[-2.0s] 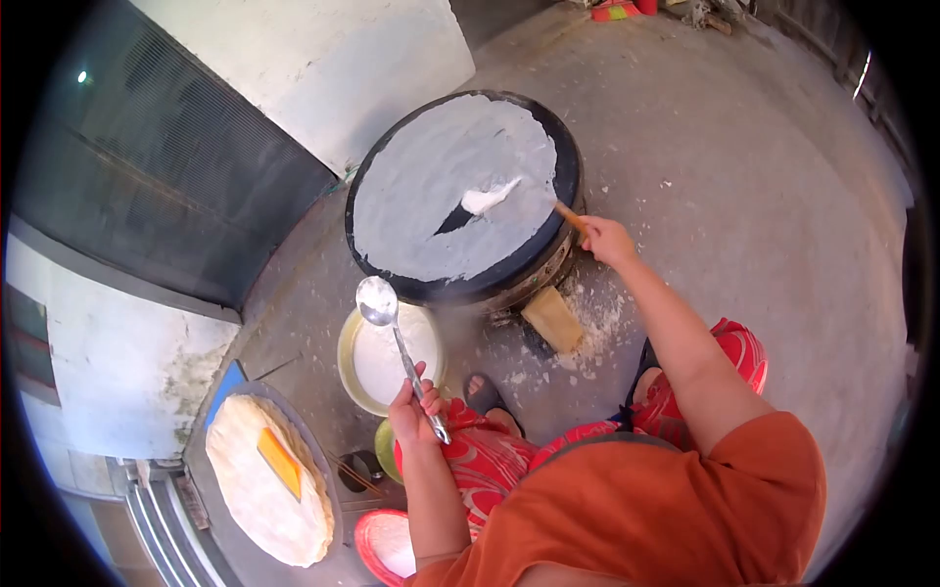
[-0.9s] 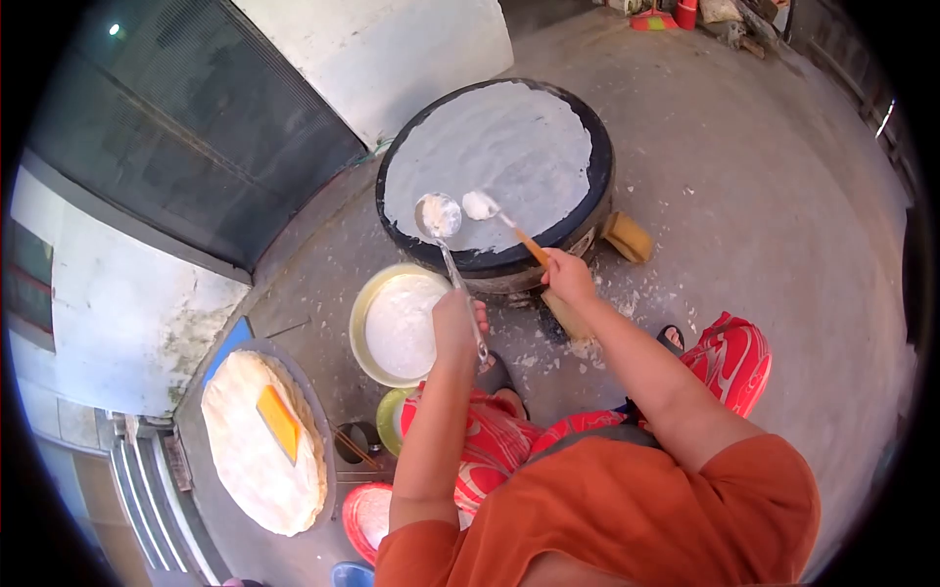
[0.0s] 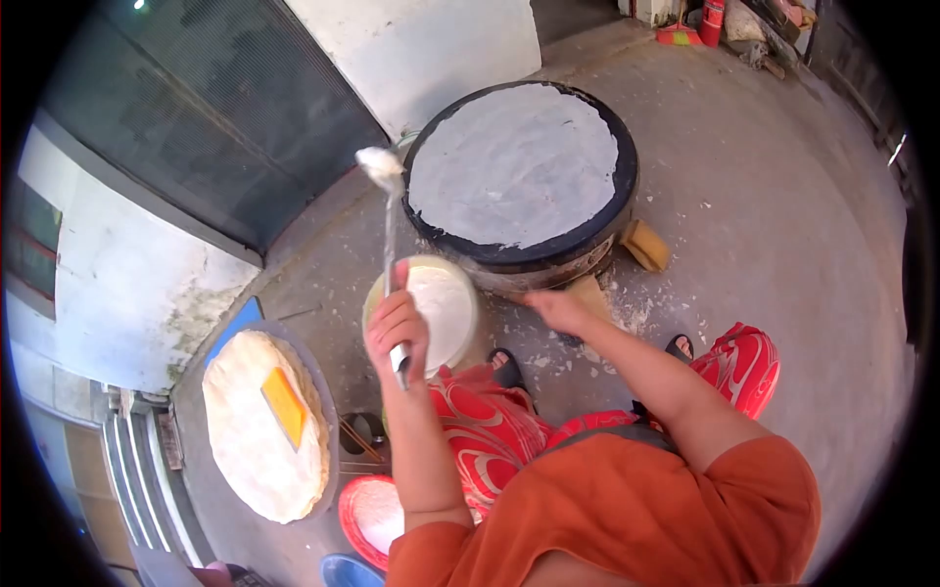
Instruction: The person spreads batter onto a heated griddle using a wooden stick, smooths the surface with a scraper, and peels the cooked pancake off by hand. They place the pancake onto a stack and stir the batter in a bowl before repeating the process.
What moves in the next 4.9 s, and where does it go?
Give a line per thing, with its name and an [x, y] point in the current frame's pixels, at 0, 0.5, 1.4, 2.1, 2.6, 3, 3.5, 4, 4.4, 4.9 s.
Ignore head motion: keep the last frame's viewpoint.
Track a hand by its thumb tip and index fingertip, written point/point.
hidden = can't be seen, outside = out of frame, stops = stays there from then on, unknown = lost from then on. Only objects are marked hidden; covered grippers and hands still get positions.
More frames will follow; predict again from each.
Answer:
wooden spreading stick: [499, 293] [519, 276] [562, 214] [578, 169] [598, 172] [585, 176] [563, 187] [536, 235] [586, 241] [617, 261]
metal ladle: [391, 249] [416, 365] [427, 356] stops
left hand: [386, 298]/[406, 262] [407, 372]/[421, 367] [471, 234]/[473, 226] [479, 240]/[486, 236] [476, 243]/[488, 236] [476, 241]/[486, 235] [478, 241]/[488, 235] [478, 241]/[489, 235] [479, 240]/[487, 234] [483, 243]/[495, 236]
right hand: [533, 301]/[529, 298] [554, 306]/[548, 287] [609, 275]/[606, 249] [598, 211]/[599, 198] [621, 206]/[616, 194] [600, 203]/[596, 194] [588, 216]/[583, 206] [586, 267]/[575, 258] [625, 299]/[618, 285] [639, 309]/[634, 293]

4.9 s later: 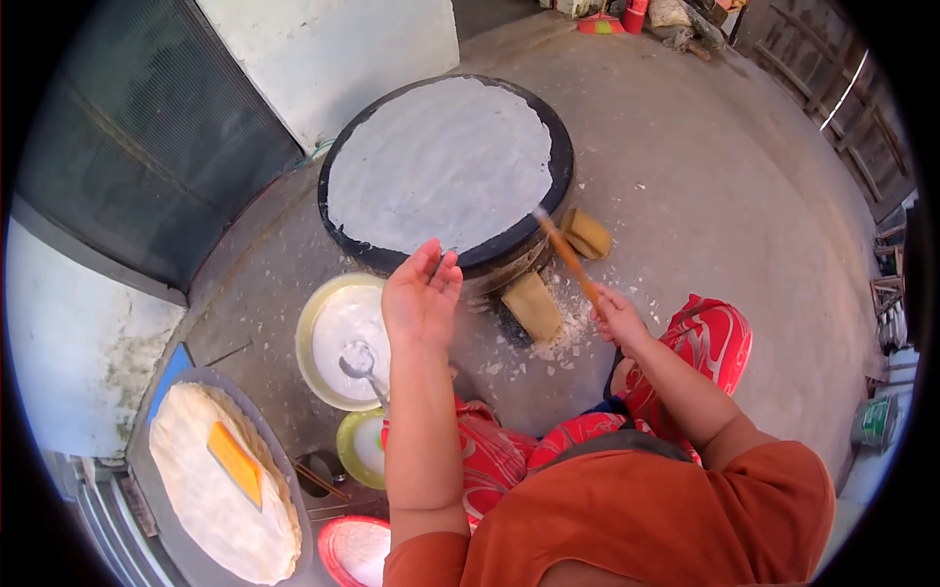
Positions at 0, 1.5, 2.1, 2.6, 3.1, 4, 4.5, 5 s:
wooden spreading stick: [567, 255] [468, 216] [430, 175] [402, 174] [473, 168] [500, 172] [384, 296] [390, 329]
left hand: [422, 255]/[434, 245] [453, 254]/[460, 248] [440, 254]/[448, 243] [440, 254]/[449, 241] [439, 255]/[446, 245] [444, 254]/[453, 244] [439, 255]/[447, 244] [426, 253]/[434, 242]
right hand: [598, 302]/[589, 286] [517, 257]/[505, 241] [452, 189]/[442, 184] [431, 191]/[425, 190] [501, 192]/[493, 187] [531, 209]/[524, 199] [434, 315]/[428, 305] [445, 368]/[440, 353]

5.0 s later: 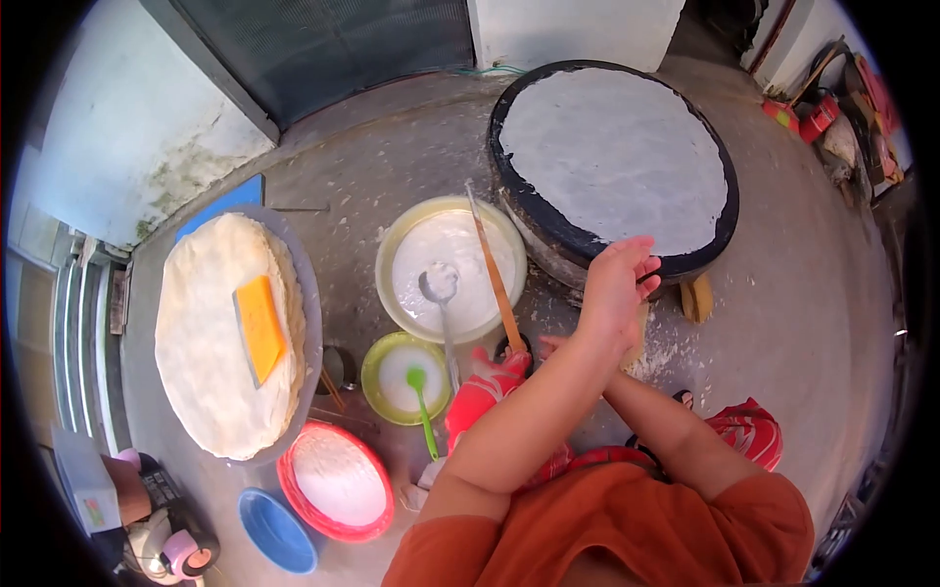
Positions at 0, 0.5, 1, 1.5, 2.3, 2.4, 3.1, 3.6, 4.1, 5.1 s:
orange scraper: [260, 329] [260, 329] [258, 315] [439, 314] [685, 230] [687, 229] [746, 208] [737, 149] [655, 68] [634, 308]
left hand: [645, 248]/[649, 240] [317, 281]/[289, 279] [283, 331]/[267, 349] [405, 371]/[397, 360] [544, 418]/[528, 381] [552, 410]/[533, 374] [576, 371]/[550, 338] [569, 335]/[550, 308] [555, 300]/[532, 286] [543, 379]/[528, 347]
right hand: [539, 347]/[537, 328] [603, 402]/[597, 393] [596, 402]/[591, 393] [617, 376]/[632, 341] [696, 231]/[701, 229] [698, 233]/[705, 231] [755, 211]/[763, 210] [750, 154]/[760, 146] [672, 68]/[669, 52] [658, 304]/[651, 298]

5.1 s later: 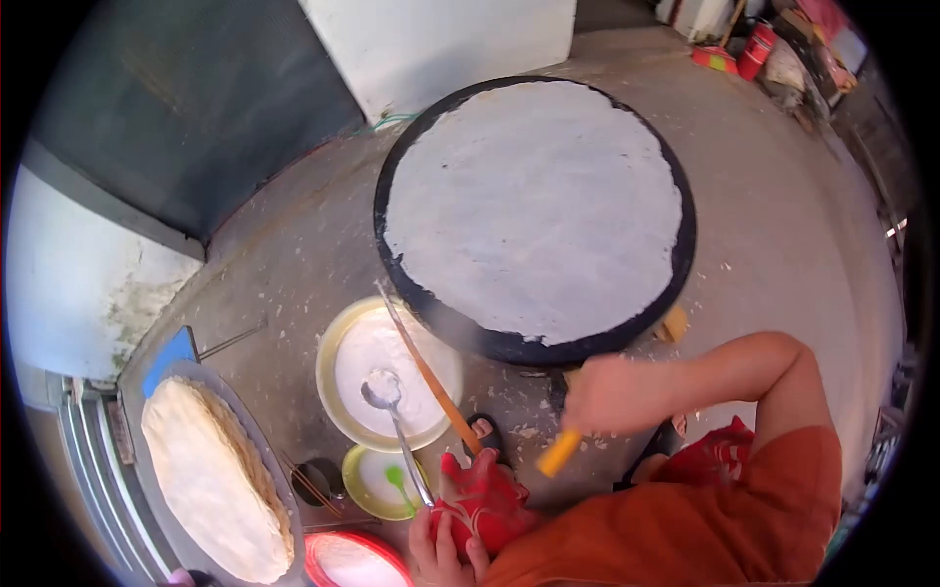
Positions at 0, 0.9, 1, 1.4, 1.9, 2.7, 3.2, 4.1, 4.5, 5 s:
orange scraper: [560, 451] [594, 411] [610, 396] [585, 380] [565, 376] [525, 311] [568, 380] [655, 466] [658, 476] [664, 487]
large thin pancake: [532, 210] [532, 210] [532, 210] [532, 210] [541, 199] [549, 173] [550, 188] [499, 226] [423, 185] [568, 238]
left hand: [470, 536]/[445, 516] [519, 493]/[499, 469] [510, 446]/[492, 416] [483, 341]/[490, 302] [494, 295]/[494, 286] [497, 220]/[494, 214] [522, 280]/[538, 267] [365, 248]/[366, 252] [688, 31]/[683, 28] [599, 363]/[611, 347]
right hand: [593, 427]/[586, 421] [617, 426]/[625, 397] [636, 419]/[641, 393] [614, 392]/[603, 385] [593, 393]/[581, 383] [533, 334]/[523, 318] [617, 391]/[606, 374] [682, 475]/[677, 461] [687, 483]/[683, 468] [694, 492]/[690, 478]

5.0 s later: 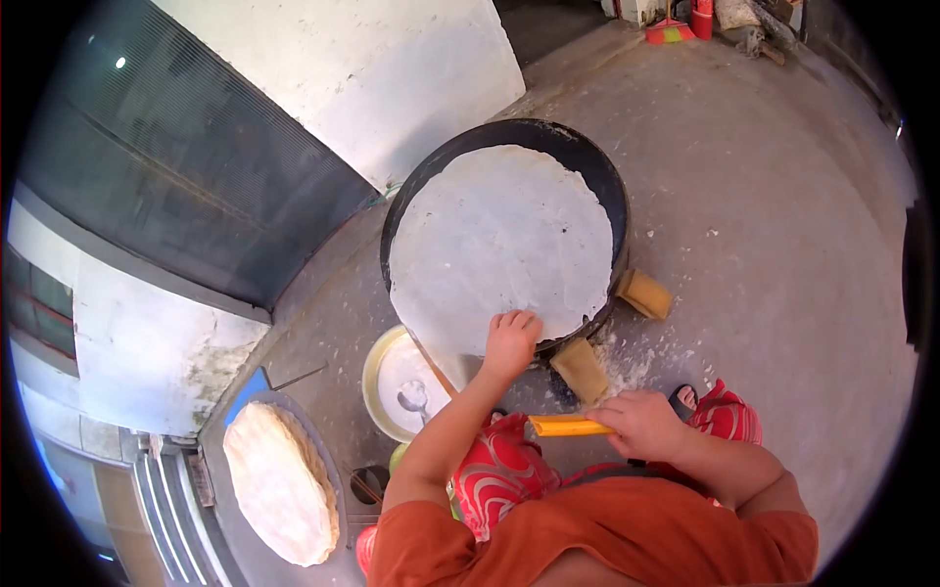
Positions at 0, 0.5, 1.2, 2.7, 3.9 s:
orange scraper: [570, 426] [585, 405] [621, 404] [328, 437] [353, 390]
large thin pancake: [501, 249] [499, 254] [497, 258] [233, 452] [292, 482]
left hand: [533, 336]/[538, 322] [476, 368]/[466, 327] [468, 362]/[470, 351] [211, 544]/[197, 537] [344, 525]/[325, 505]
right hand: [613, 435]/[594, 418] [611, 423]/[597, 402] [630, 397]/[633, 384] [233, 467]/[216, 459] [335, 424]/[333, 421]

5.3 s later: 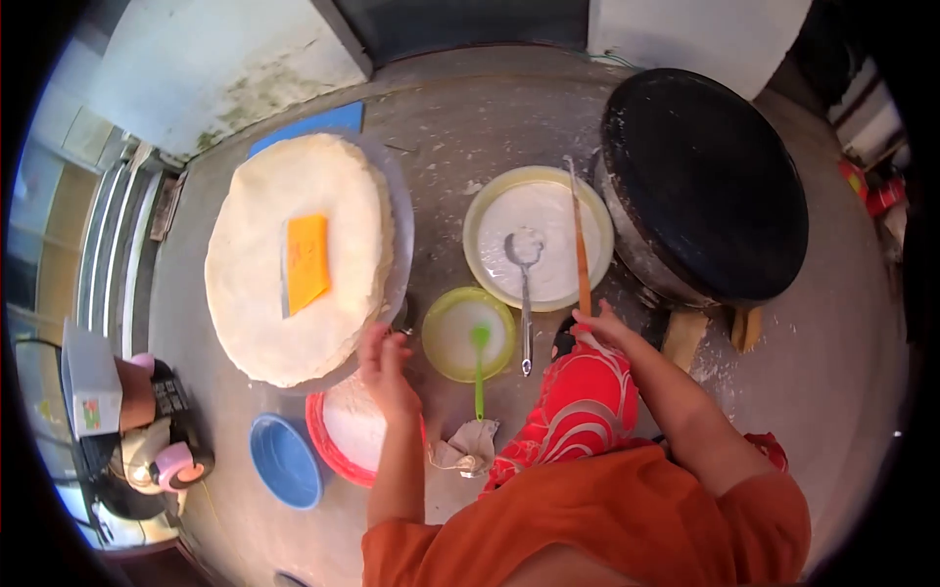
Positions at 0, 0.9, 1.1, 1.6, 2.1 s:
wooden spreading stick: [580, 249] [527, 318] [520, 324] [528, 308] [519, 307]
green plastic brush: [479, 370] [485, 375] [459, 347] [464, 347] [480, 348]
left hand: [392, 342]/[381, 326] [485, 388]/[488, 390] [470, 373]/[475, 379] [473, 374]/[472, 378] [480, 395]/[481, 397]
right hand: [576, 309]/[596, 301] [551, 320]/[544, 315] [560, 322]/[551, 313] [572, 321]/[557, 306] [558, 308]/[549, 304]

